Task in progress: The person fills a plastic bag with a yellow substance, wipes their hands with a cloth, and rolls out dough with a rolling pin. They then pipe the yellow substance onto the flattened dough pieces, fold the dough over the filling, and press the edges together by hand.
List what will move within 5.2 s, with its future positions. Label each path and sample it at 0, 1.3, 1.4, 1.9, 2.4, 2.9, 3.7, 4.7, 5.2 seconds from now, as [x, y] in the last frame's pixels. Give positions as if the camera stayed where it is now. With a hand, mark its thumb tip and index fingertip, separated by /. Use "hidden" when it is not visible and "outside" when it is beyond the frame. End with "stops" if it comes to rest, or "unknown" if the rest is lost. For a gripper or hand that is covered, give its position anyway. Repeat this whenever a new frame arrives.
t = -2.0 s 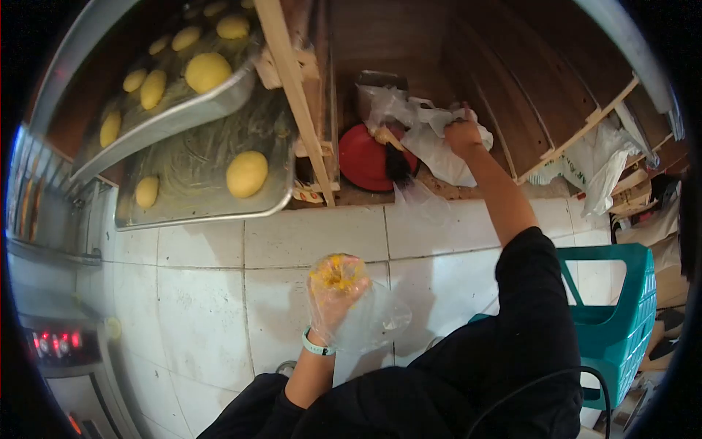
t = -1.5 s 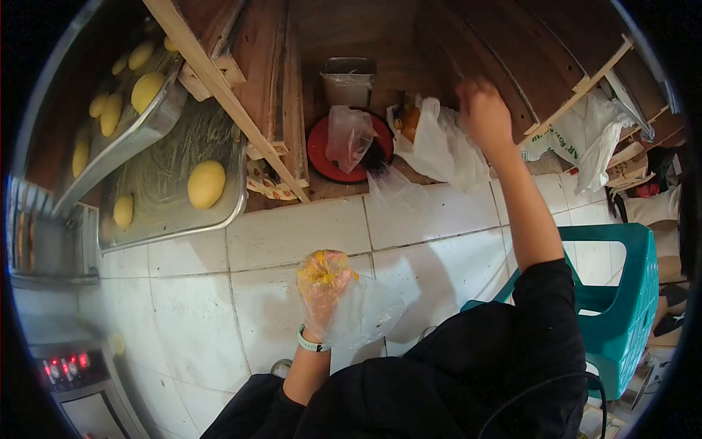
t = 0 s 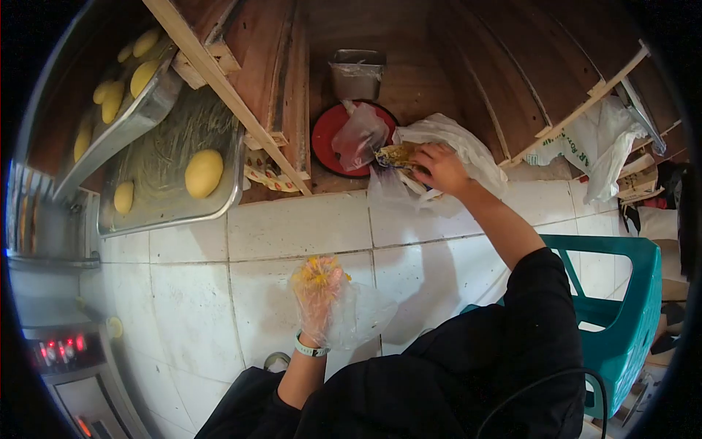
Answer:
clear plastic piping bag with yellow filling: [335, 294] [327, 278] [326, 283] [317, 287] [318, 300] [349, 248] [395, 198] [408, 198] [413, 198]
blue-printed packet of yellow filling: [401, 156] [414, 154] [415, 151] [407, 151] [413, 153] [407, 165] [426, 191] [430, 184] [436, 163]
left hand: [335, 268]/[330, 262] [323, 248]/[320, 243] [323, 256]/[321, 251] [313, 256]/[314, 258] [313, 269]/[313, 271] [365, 229]/[373, 222] [410, 204]/[405, 185] [429, 206]/[422, 186] [437, 195]/[424, 194]
right hand: [415, 172]/[416, 153] [436, 154]/[425, 139] [434, 155]/[426, 138] [421, 178]/[416, 132] [422, 159]/[416, 144] [413, 183]/[413, 162] [432, 210]/[425, 188] [434, 195]/[432, 179] [431, 185]/[430, 174]

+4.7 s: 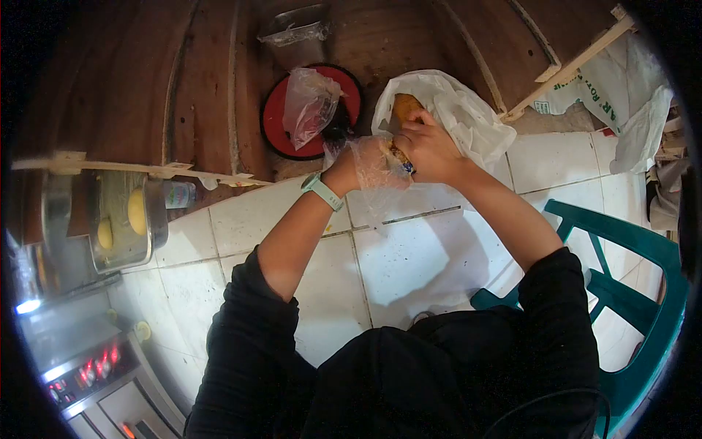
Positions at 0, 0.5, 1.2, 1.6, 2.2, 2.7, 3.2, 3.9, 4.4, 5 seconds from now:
clear plastic piping bag with yellow filling: [375, 173] [379, 175] [378, 184] [392, 184] [394, 180] [377, 190] [307, 228] [291, 265] [292, 246] [291, 251]
blue-printed packet of yellow filling: [404, 151] [406, 125] [407, 129] [407, 129] [409, 135] [406, 133] [374, 92] [391, 84] stops
left hand: [403, 181]/[394, 155] [409, 169]/[395, 167] [407, 190]/[398, 178] [420, 188]/[401, 176] [413, 169]/[410, 166] [397, 175]/[396, 170] [316, 259]/[319, 177] [282, 268]/[300, 221] [282, 242]/[292, 209] [289, 246]/[295, 218]
right hand: [409, 165]/[402, 147] [402, 155]/[397, 142] [402, 156]/[401, 149] [408, 162]/[399, 155] [414, 148]/[406, 139] [410, 139]/[403, 131] [383, 97]/[358, 62] [409, 105]/[405, 42] [416, 91]/[406, 63] [413, 96]/[381, 54]

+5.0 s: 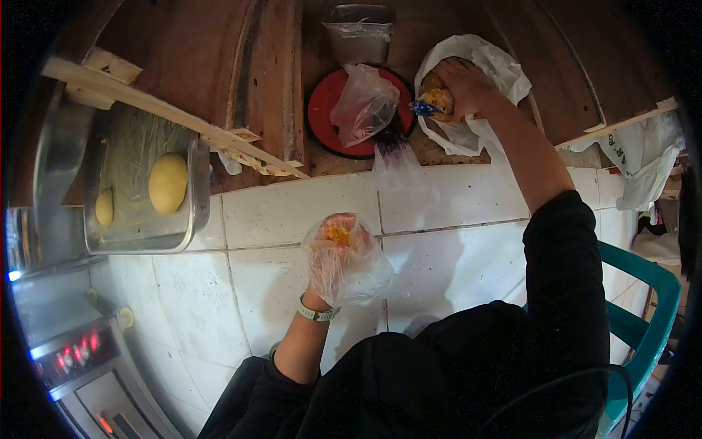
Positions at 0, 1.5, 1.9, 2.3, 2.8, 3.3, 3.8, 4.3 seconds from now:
clear plastic piping bag with yellow filling: [346, 252] [362, 260] [367, 259] [400, 214] [422, 192] [442, 162] [436, 163] [430, 161]
blue-printed packet of yellow filling: [435, 99] [433, 102] [435, 106] [448, 123] [441, 126] [461, 131] [455, 135] [454, 117]
left hand: [347, 248]/[350, 218] [357, 255]/[364, 224] [373, 253]/[375, 224] [427, 216]/[414, 177] [451, 199]/[441, 166] [475, 168]/[449, 149] [466, 174]/[441, 150] [454, 146]/[444, 149]
right hand: [460, 115]/[437, 69] [453, 121]/[425, 87] [447, 114]/[435, 90] [460, 122]/[449, 112] [449, 130]/[436, 115] [460, 136]/[460, 118] [456, 142]/[451, 130] [451, 146]/[447, 134]

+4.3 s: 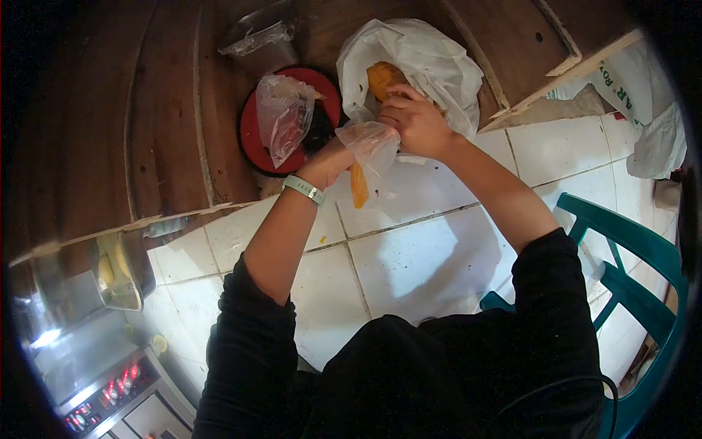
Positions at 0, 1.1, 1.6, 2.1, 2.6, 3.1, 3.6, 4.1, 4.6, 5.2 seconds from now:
clear plastic piping bag with yellow filling: [366, 158] [363, 173] [254, 270] [247, 317] [230, 321] [314, 240] [259, 140] hidden hidden hidden
blue-printed packet of yellow filling: [387, 97] [382, 84] [374, 75] [374, 75] [374, 75] [374, 75] [374, 75] hidden hidden hidden
left hand: [387, 134]/[386, 137] [377, 167]/[380, 164] [248, 266]/[243, 211] [214, 300]/[226, 278] [207, 290]/[226, 291] [251, 263]/[272, 249] [213, 421]/[224, 419] [277, 342]/[275, 329] unknown
right hand: [392, 131]/[382, 120] [386, 97]/[377, 93] [310, 215]/[320, 197] [228, 327]/[251, 284] [220, 343]/[230, 335] [306, 249]/[317, 241] [304, 143]/[268, 130] [156, 362]/[129, 196] unknown

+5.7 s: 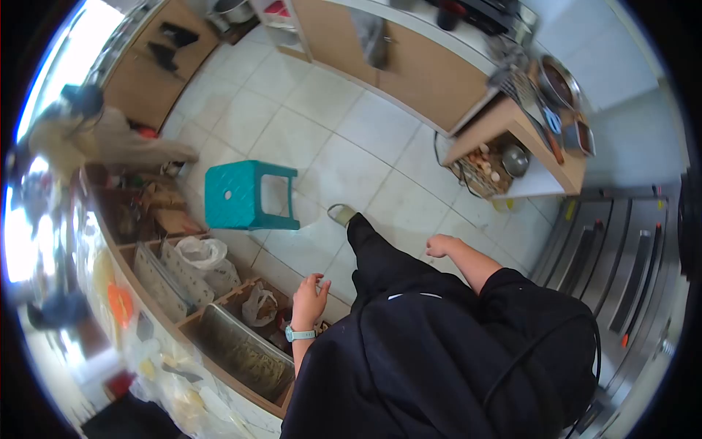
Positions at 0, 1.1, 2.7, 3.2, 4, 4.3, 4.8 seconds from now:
gray cloth: [507, 75] [518, 54] [414, 359] [413, 355] [421, 372] [424, 379] [418, 370]
left hand: [328, 281]/[320, 275] [510, 60]/[497, 54] [406, 354]/[393, 344] [401, 371]/[400, 363] [398, 375]/[395, 364] [406, 390]/[404, 385] [394, 379]/[385, 362]
right hand: [425, 252]/[429, 246] [523, 140]/[518, 139] [396, 333]/[374, 350] [442, 356]/[412, 368] [435, 377]/[402, 390] [391, 366]/[383, 366] [384, 365]/[373, 363]

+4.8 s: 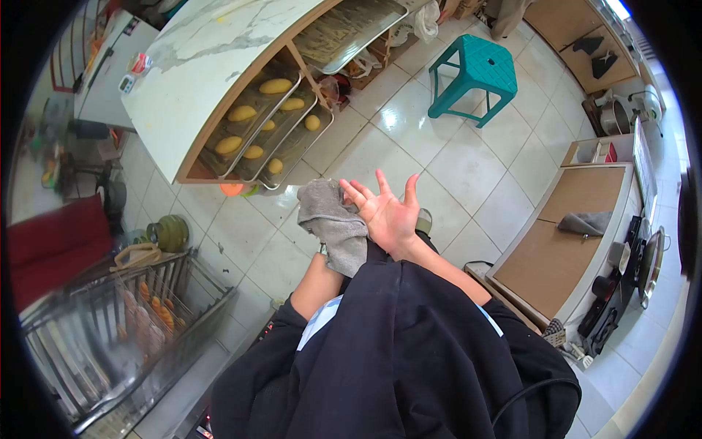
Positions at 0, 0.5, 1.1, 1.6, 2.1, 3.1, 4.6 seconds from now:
gray cloth: [331, 222] [378, 134] [435, 64] hidden hidden hidden hidden
white rolling pin: [237, 12] [237, 12] [237, 12] [237, 12] [237, 12] hidden [209, 39]
left hand: [330, 189]/[349, 181] [374, 133]/[389, 136] [415, 66]/[423, 72] [436, 54]/[425, 41] [376, 93]/[392, 102] [340, 81]/[339, 80] [182, 56]/[170, 49]
right hand: [415, 174]/[376, 163] [381, 148]/[384, 122] [432, 63]/[442, 56] [424, 60]/[402, 61] [396, 75]/[383, 75] [450, 133]/[450, 131] [220, 23]/[220, 19]

